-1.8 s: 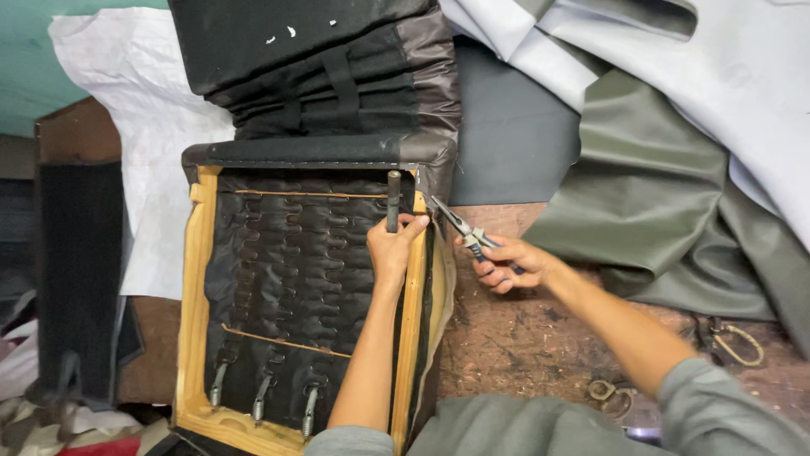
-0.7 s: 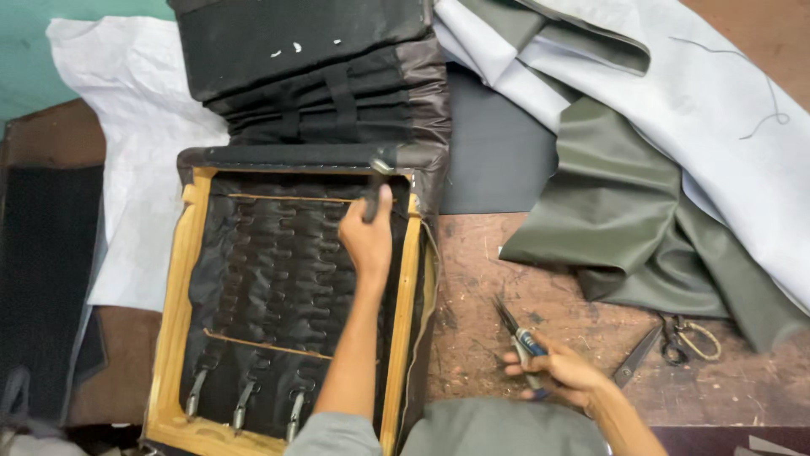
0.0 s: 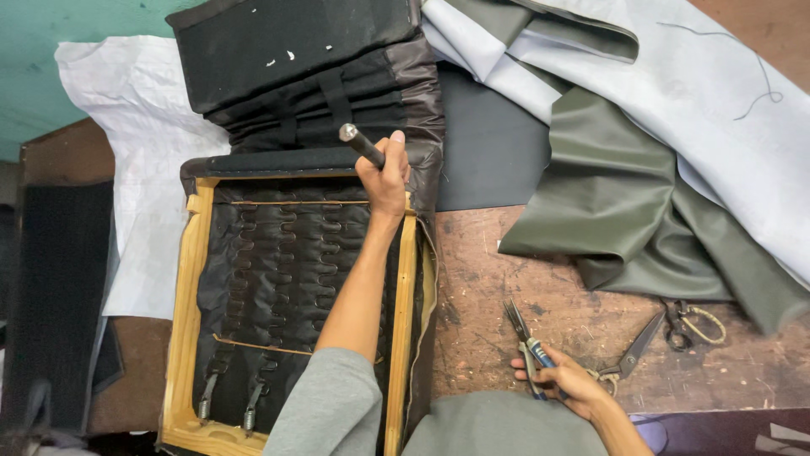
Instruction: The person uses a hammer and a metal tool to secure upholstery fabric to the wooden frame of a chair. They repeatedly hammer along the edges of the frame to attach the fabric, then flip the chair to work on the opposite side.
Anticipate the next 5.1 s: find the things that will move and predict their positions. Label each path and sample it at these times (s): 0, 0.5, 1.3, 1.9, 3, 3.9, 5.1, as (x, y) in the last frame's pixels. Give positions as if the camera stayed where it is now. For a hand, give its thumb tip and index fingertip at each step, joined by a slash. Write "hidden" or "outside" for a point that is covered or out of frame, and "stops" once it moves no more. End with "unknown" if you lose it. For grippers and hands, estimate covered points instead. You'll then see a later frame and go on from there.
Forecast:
blue-handled needle-nose pliers: (530, 348) (529, 348) (527, 344) (529, 344) (542, 193) (592, 220) (576, 230)
long dark-handled screwdriver: (371, 152) (419, 151) (408, 155) (438, 156) (455, 172) (419, 154) (446, 164)
left hand: (398, 136)/(394, 170) (443, 146)/(427, 175) (436, 149)/(420, 178) (457, 155)/(434, 176) (470, 181)/(442, 189) (451, 158)/(427, 180) (464, 172)/(433, 185)
right hand: (537, 378)/(522, 349) (534, 376)/(521, 347) (534, 371)/(523, 345) (532, 370)/(521, 343) (528, 210)/(543, 156) (555, 242)/(612, 192) (547, 254)/(592, 196)

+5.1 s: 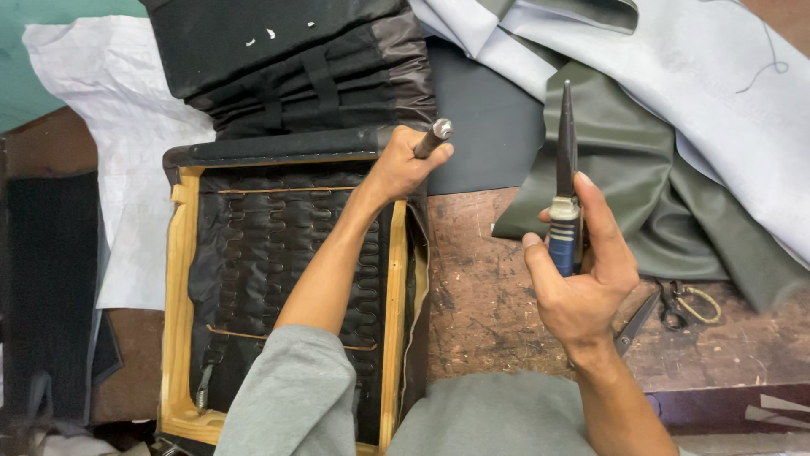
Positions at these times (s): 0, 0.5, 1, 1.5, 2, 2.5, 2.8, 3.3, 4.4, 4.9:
blue-handled needle-nose pliers: (564, 210) (558, 206) (509, 177) (684, 168) (493, 177) (572, 218) (560, 233) (544, 214) (511, 230) (538, 259)
long dark-handled screwdriver: (429, 142) (444, 146) (448, 151) (452, 141) (426, 137) (343, 190) (323, 142) (399, 137) (348, 184) (338, 183)
left hand: (449, 149)/(416, 165) (457, 156)/(437, 168) (459, 163)/(444, 171) (452, 160)/(437, 165) (443, 146)/(421, 156) (307, 171)/(316, 191) (356, 124)/(351, 151) (420, 130)/(410, 154) (340, 161)/(346, 174) (332, 170)/(322, 198)
right hand: (534, 236)/(581, 173) (530, 232)/(574, 171) (520, 210)/(514, 152) (567, 176)/(630, 106) (506, 212)/(497, 140) (545, 250)/(583, 187) (541, 267)/(569, 210) (532, 240)/(553, 183) (493, 271)/(514, 207) (520, 295)/(535, 241)

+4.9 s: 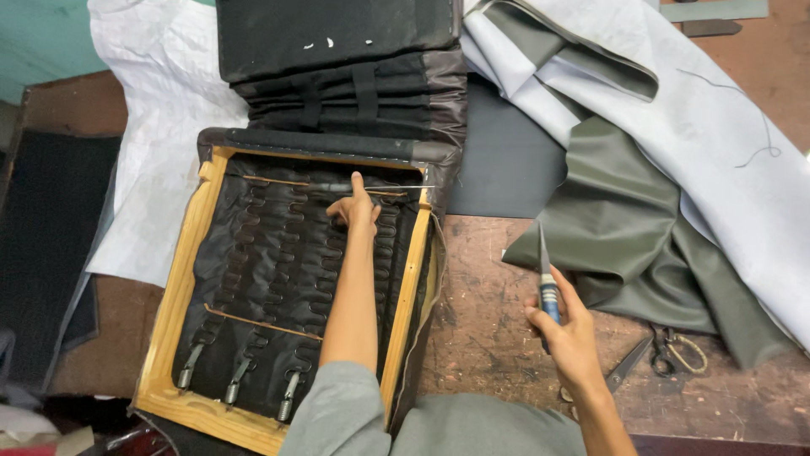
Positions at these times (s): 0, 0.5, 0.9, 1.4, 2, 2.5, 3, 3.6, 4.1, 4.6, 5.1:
blue-handled needle-nose pliers: (548, 282) (559, 300) (548, 301) (482, 228) (481, 204) (474, 230) (469, 208) (494, 258) (478, 222) (482, 217) (527, 264)
long dark-handled screwdriver: (361, 189) (364, 200) (399, 215) (414, 205) (413, 212) (414, 216) stops
left hand: (358, 175)/(341, 200) (386, 197)/(378, 199) (398, 211)/(393, 222) (430, 217)/(407, 234) stops
right hand: (528, 313)/(546, 267) (546, 327)/(562, 285) (535, 328)/(546, 285) (481, 248)/(478, 213) (487, 225)/(471, 194) (476, 245)/(468, 210) (490, 217)/(467, 195) (499, 286)/(486, 266) (482, 241)/(468, 221) (478, 235)/(470, 230) (507, 273)/(508, 262)

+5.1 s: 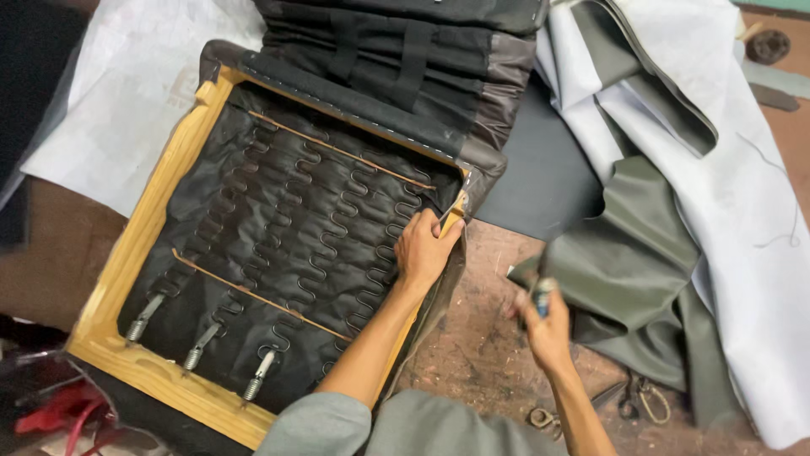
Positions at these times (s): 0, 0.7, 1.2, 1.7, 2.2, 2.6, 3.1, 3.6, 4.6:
blue-handled needle-nose pliers: (542, 293) (527, 356) (566, 371) (553, 368) (543, 357) (541, 345) (562, 327) (564, 313) (556, 309)
long dark-handled screwdriver: (443, 218) (502, 349) (537, 352) (517, 356) (454, 370) (445, 356) (476, 328) (480, 322) (472, 325)
wooden chair seat frame with springs and dark upholstery: (334, 179) (334, 179) (334, 179) (334, 179) (343, 168) (353, 156) (350, 185) (351, 205) (327, 229)
left hand: (458, 222)/(432, 233) (475, 261)/(489, 268) (489, 350)/(487, 328) (435, 335)/(434, 324) (139, 310)/(120, 299) (93, 292)/(82, 291) (242, 403)/(194, 401) (319, 415)/(297, 405) (330, 444)/(318, 438)
right hand: (519, 296)/(522, 284) (545, 370)/(523, 339) (576, 362)/(558, 360) (541, 354)/(535, 350) (497, 338)/(507, 347) (491, 332)/(507, 340) (528, 334)/(539, 335) (531, 323)/(543, 324) (527, 322)/(537, 322)

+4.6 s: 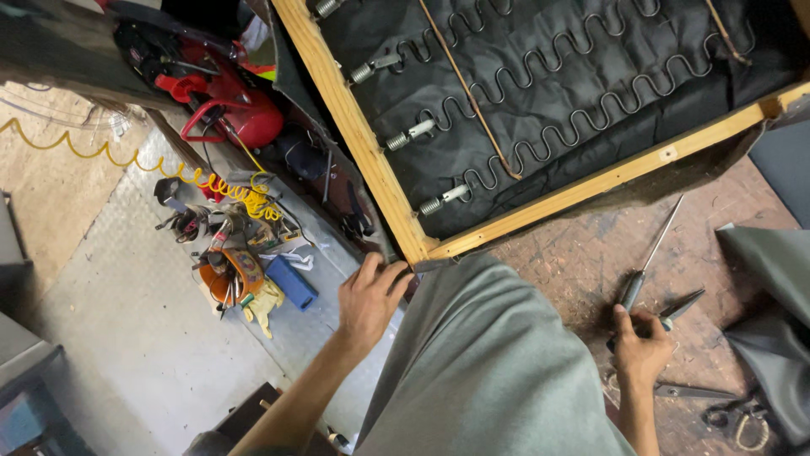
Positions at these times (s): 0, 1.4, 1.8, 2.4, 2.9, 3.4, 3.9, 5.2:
blue-handled needle-nose pliers: (663, 319) (668, 342) outside outside (706, 364) (623, 371) hidden (734, 427)
long dark-handled screwdriver: (637, 279) (754, 273) (754, 273) (754, 273) (754, 273) (677, 316) (730, 403) outside
wooden chair seat frame with springs and dark upholstery: (595, 70) outside outside outside (559, 47) (622, 36) outside outside
left hand: (411, 278)/(404, 266) (315, 128)/(276, 84) (300, 61)/(267, 5) outside outside (568, 171)/(576, 162) (640, 327)/(653, 314) (628, 255)/(660, 241)
right hand: (621, 310)/(628, 316) (621, 331)/(628, 330) outside outside (703, 339)/(710, 341) (586, 344)/(604, 353) (631, 424)/(640, 424) (651, 341)/(753, 336)

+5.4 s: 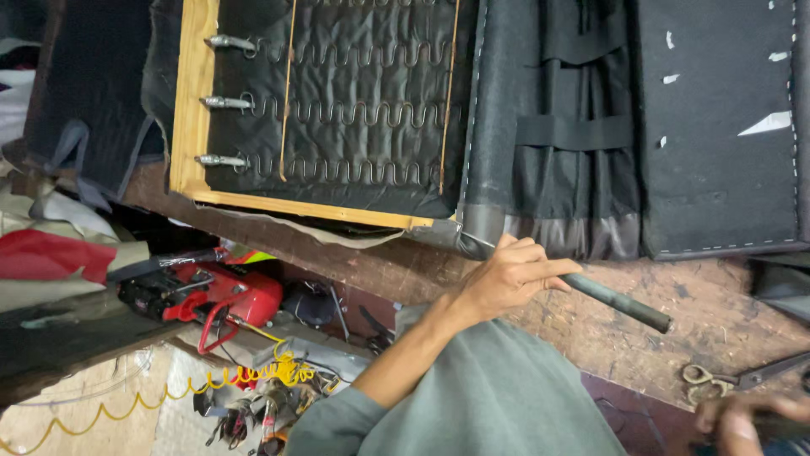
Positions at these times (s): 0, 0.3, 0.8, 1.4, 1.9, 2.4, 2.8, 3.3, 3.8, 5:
blue-handled needle-nose pliers: (772, 433) (719, 400) (649, 356) (666, 340) (685, 306) (604, 262) (662, 292) (668, 376) (699, 353) (552, 288)
long dark-handled screwdriver: (572, 279) (565, 273) (559, 267) (564, 265) (546, 284) (534, 274) (532, 290) (532, 292) (538, 295) (393, 146)
left hand: (561, 292)/(576, 271) (555, 285)/(568, 265) (555, 274)/(567, 252) (554, 279)/(566, 261) (546, 286)/(556, 274) (533, 274)/(543, 265) (544, 290)/(563, 272) (542, 276)/(558, 257) (543, 283)/(559, 276) (458, 195)/(433, 205)
right hand: (625, 358)/(700, 311) (625, 354)/(692, 305) (626, 356)/(680, 303) (628, 376)/(678, 323) (633, 311)/(720, 280) (574, 279)/(619, 237) (613, 313)/(686, 263) (630, 379)/(673, 333) (647, 366)/(724, 333) (550, 313)/(538, 276)

